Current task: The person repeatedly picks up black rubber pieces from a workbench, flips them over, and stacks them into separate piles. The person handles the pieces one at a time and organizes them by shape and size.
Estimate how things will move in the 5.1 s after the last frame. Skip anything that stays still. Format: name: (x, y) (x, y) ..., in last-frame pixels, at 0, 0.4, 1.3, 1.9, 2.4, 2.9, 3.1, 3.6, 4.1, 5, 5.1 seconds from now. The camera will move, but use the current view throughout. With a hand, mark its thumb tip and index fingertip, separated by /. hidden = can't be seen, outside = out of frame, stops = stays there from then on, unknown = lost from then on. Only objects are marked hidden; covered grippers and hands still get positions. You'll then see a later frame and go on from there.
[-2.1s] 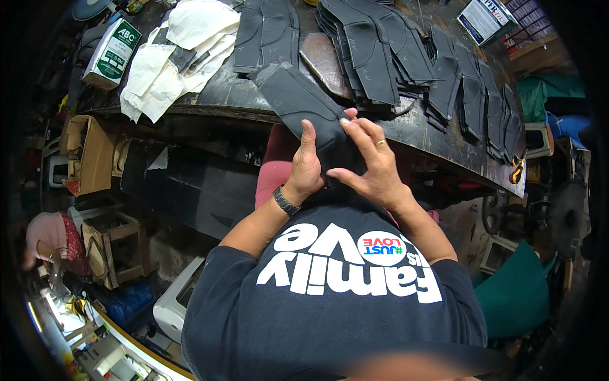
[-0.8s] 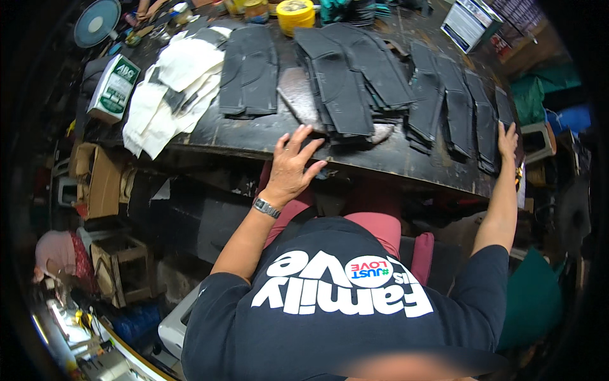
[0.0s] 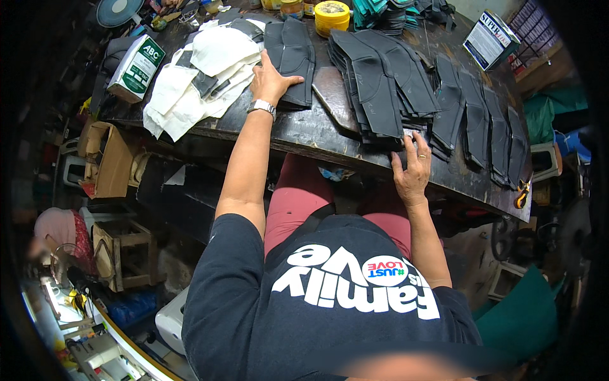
small bunch of black rubber pieces: (289, 61) (284, 50) (337, 148) (322, 140) (330, 156) (336, 156) (337, 156) (334, 155) (316, 133) (330, 152) (330, 152)
black rubber piece: hidden hidden hidden hidden (464, 156) (502, 107) (472, 111) (475, 123) stops
left hand: (301, 79)/(261, 53) (294, 76)/(278, 65) (309, 142)/(345, 135) (303, 160)/(340, 148) (308, 153)/(345, 139) (307, 153)/(347, 138) (308, 150)/(349, 140) (316, 150)/(359, 141) (324, 160)/(349, 151) (295, 154)/(354, 141) (297, 153)/(356, 140)
right hand: (396, 154)/(407, 134) (406, 151)/(425, 131) (360, 170)/(368, 133) (340, 188)/(371, 134) (462, 139)/(484, 123) (494, 101)/(508, 100) (467, 90)/(486, 88) (447, 92)/(462, 85) (337, 194)/(353, 142) (492, 122)/(505, 117) (497, 121)/(510, 118)

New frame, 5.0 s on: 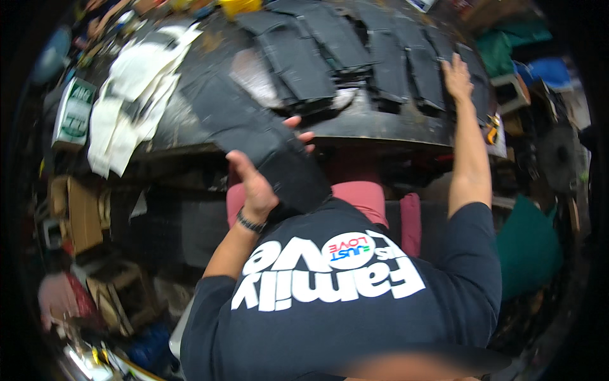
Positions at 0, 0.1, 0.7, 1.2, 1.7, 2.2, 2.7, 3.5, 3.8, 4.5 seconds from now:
small bunch of black rubber pieces: (255, 141) (251, 143) (237, 127) (395, 53) (383, 41) (378, 28) stops
left hand: (220, 155)/(285, 120) (222, 153)/(287, 118) (245, 163)/(280, 114) (235, 90)/(222, 75) (245, 100)/(233, 85) (247, 101)/(236, 86) (250, 99)/(240, 86) (247, 93)/(230, 78) (269, 87)/(245, 70) (295, 64)/(286, 63)
right hand: (443, 62)/(456, 54) (447, 60)/(461, 54) (283, 195)/(278, 135) (387, 51)/(410, 24) (365, 50)/(392, 30) (364, 56)/(396, 30) (366, 47)/(398, 30) stops

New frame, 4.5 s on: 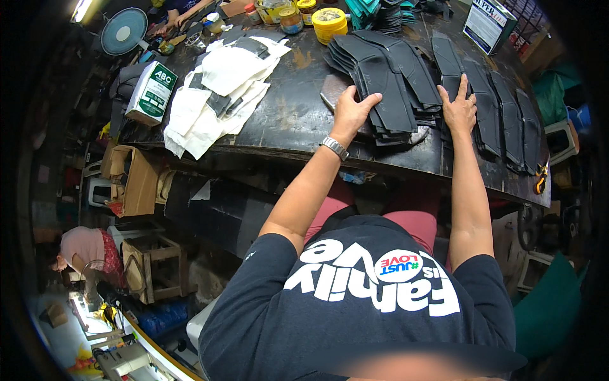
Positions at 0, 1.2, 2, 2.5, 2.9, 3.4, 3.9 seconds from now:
thick stack of black rubber pieces: (379, 88) (292, 85) (292, 83) (291, 85) (284, 120) stops
stack of black rubber pieces: (452, 84) (452, 84) (452, 84) (442, 86) (443, 81) (307, 37) (281, 66)
left hand: (377, 95)/(369, 93) (306, 94)/(264, 71) (315, 108)/(280, 71) (315, 107)/(274, 73) stops
right hand: (440, 86)/(465, 75) (439, 96)/(468, 74) (440, 97)/(473, 79) (443, 93)/(474, 88) (454, 88)/(472, 69) (376, 52)/outside (310, 70)/(296, 41)

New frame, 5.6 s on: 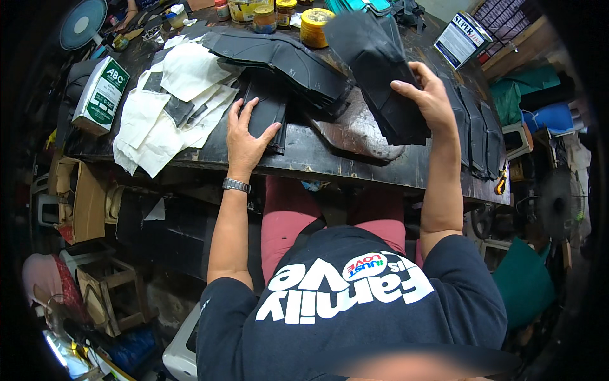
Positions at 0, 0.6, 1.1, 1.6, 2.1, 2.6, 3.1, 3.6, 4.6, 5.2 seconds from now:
thick stack of black rubber pieces: (383, 76) (269, 55) (272, 55) (271, 61) (267, 83) stops
stack of black rubber pieces: (458, 119) (458, 119) (458, 119) (458, 119) (451, 111) (440, 122) (437, 121) (440, 102) (247, 30) (248, 28)
left hand: (278, 125)/(256, 100) (268, 129)/(240, 97) (272, 52)/(256, 25) (284, 55)/(267, 19) (336, 129)/(337, 108) (364, 165)/(370, 155) (366, 169)/(369, 156) (325, 122)/(304, 96) (290, 100)/(269, 58) (284, 109)/(252, 68)
right hand: (391, 83)/(394, 68) (273, 58)/(318, 35) (269, 70)/(309, 44) (399, 123)/(411, 103) (435, 133)/(462, 122) (427, 150)/(456, 134) (427, 124)/(452, 110) (435, 116)/(450, 89) (264, 43)/(263, 7) (261, 45)/outside

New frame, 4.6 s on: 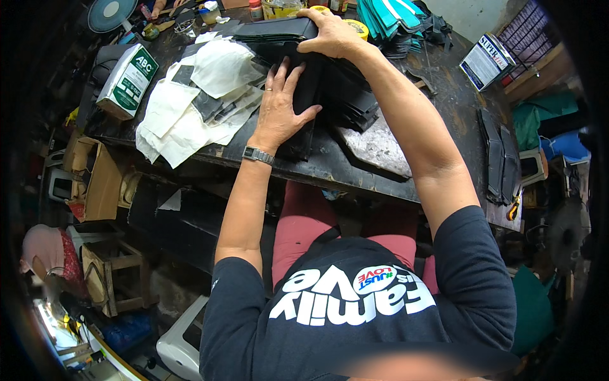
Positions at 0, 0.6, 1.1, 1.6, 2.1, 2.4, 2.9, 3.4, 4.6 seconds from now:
stack of black rubber pieces: (281, 34) (283, 33) (280, 32) (320, 40) stops
stack of black rubber pieces: (493, 157) (493, 157) (493, 157) (493, 157) (489, 147) (484, 149) (430, 127) (388, 118) (389, 113)
flat stone slab: (379, 145) (379, 145) (379, 145) (379, 145) (379, 145) (379, 145) (379, 145) (379, 145) (409, 153)
left hand: (318, 108)/(302, 65) (312, 116)/(285, 73) (306, 120)/(285, 80) (304, 149)/(289, 124) (361, 175)/(365, 161) (363, 174)/(365, 161) (364, 173)/(366, 161) (365, 174)/(365, 161) (387, 151)/(371, 106)
right hand: (297, 50)/(298, 13) (294, 51)/(301, 4) (286, 54)/(298, 7) (420, 73)/(444, 54) (477, 150)/(501, 147) (473, 153)/(499, 147) (426, 120)/(444, 105) (402, 93)/(408, 91) (408, 123)/(410, 118)

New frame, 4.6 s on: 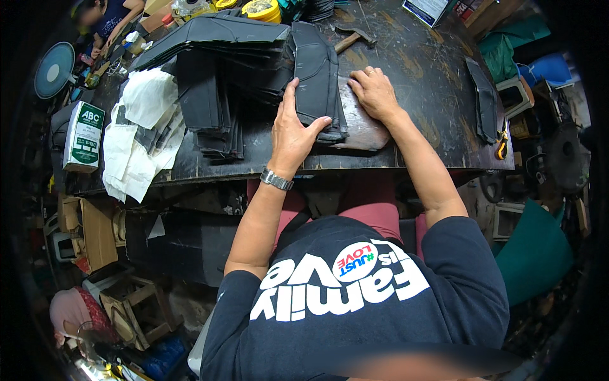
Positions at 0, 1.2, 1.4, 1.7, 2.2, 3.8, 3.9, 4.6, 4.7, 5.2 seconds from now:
flat stone slab: (354, 116) (397, 116) (397, 116) (397, 116) (397, 116) hidden hidden hidden hidden hidden
stack of wide curved black pieces: hidden hidden hidden hidden outside (393, 104) (392, 106) (394, 104) (394, 104) (395, 112)
left hand: (328, 121)/(295, 80) (299, 136)/(284, 107) (301, 136)/(296, 117) (303, 140)/(300, 123) (307, 146)/(305, 128) (306, 143)/(302, 127) (306, 142)/(302, 127) (368, 134)/(360, 108) (367, 133)/(360, 110) (378, 123)/(369, 89)
right hand: (350, 82)/(353, 76) (311, 86)/(315, 57) (316, 83)/(322, 58) (342, 47)/(351, 39) outside (432, 113)/(427, 114) (432, 114)/(427, 115) (419, 110)/(423, 96) (418, 111)/(421, 96) (414, 101)/(414, 81)

